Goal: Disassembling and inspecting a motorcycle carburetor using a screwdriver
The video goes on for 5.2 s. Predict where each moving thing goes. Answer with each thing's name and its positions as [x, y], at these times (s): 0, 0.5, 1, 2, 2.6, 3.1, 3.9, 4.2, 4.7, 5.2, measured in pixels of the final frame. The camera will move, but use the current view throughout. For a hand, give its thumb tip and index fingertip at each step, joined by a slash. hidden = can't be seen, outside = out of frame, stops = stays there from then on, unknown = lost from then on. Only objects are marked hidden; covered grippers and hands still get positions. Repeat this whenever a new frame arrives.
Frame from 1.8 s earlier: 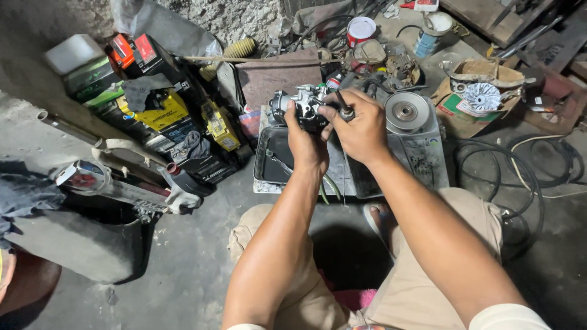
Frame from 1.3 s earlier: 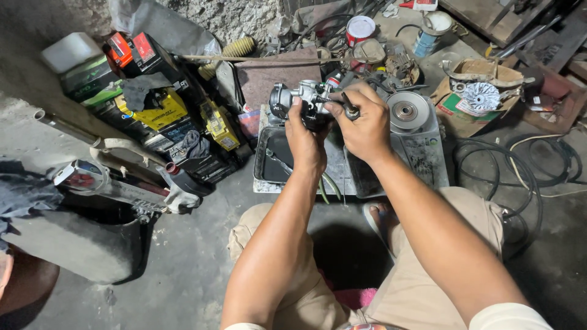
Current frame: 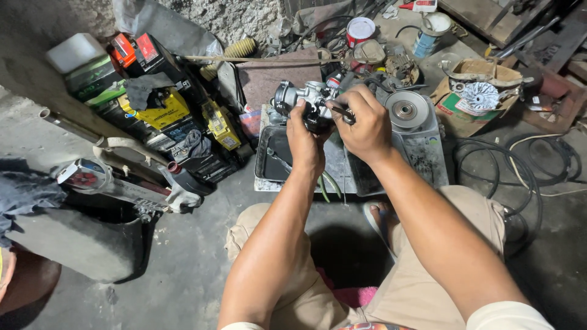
screwdriver with stars-and-stripes handle: [349, 117] [349, 117] [343, 124] [344, 120] [345, 119] [344, 118] [351, 112] [366, 124] [354, 123] [353, 125]
left hand: [302, 94]/[307, 101] [300, 96]/[309, 99] [297, 98]/[306, 101] [298, 100]/[305, 100] [299, 95]/[308, 98] [298, 97]/[308, 100] [287, 94]/[306, 98] [276, 94]/[299, 97] [272, 95]/[296, 95] [271, 95]/[294, 97]
right hand: [327, 100]/[337, 104] [326, 102]/[336, 103] [318, 111]/[326, 95] [319, 113]/[330, 98] [326, 107]/[332, 104] [317, 111]/[329, 98] [331, 110]/[343, 94] [361, 103]/[358, 89] [352, 141]/[344, 104] [350, 137]/[343, 112]

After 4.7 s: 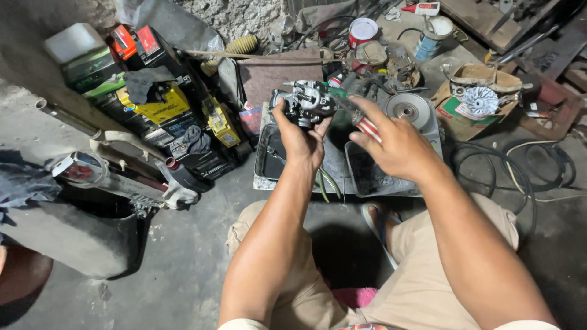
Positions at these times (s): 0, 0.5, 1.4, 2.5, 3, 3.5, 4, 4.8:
silver and black carburetor: [304, 103] [303, 103] [298, 101] [286, 99] [284, 99] [295, 104] [290, 106] [297, 104]
screwdriver with stars-and-stripes handle: [362, 123] [361, 125] [364, 119] [353, 104] [351, 107] [361, 110] [358, 110] [363, 107]
left hand: [279, 92]/[303, 93] [279, 92]/[301, 95] [289, 91]/[296, 105] [272, 90]/[284, 100] [272, 91]/[280, 102] [281, 91]/[287, 103] [278, 95]/[284, 104] [285, 91]/[292, 104]
right hand: [359, 141]/[353, 104] [358, 137]/[352, 112] [361, 133]/[360, 114] [385, 107]/[391, 93] [398, 96]/[382, 106] [391, 117]/[397, 100] [408, 94]/[394, 117] [396, 105]/[397, 99]

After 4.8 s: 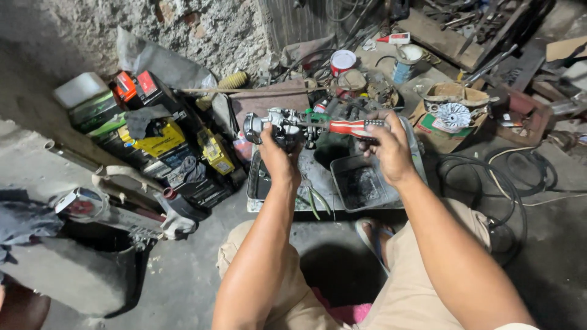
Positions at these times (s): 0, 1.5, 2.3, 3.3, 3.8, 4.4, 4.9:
right hand: [367, 122]/[368, 117] [373, 116]/[368, 138] [370, 122]/[361, 122] [367, 126]/[363, 131] [363, 128]/[367, 120] [366, 125]/[363, 127] [362, 128]/[363, 125]

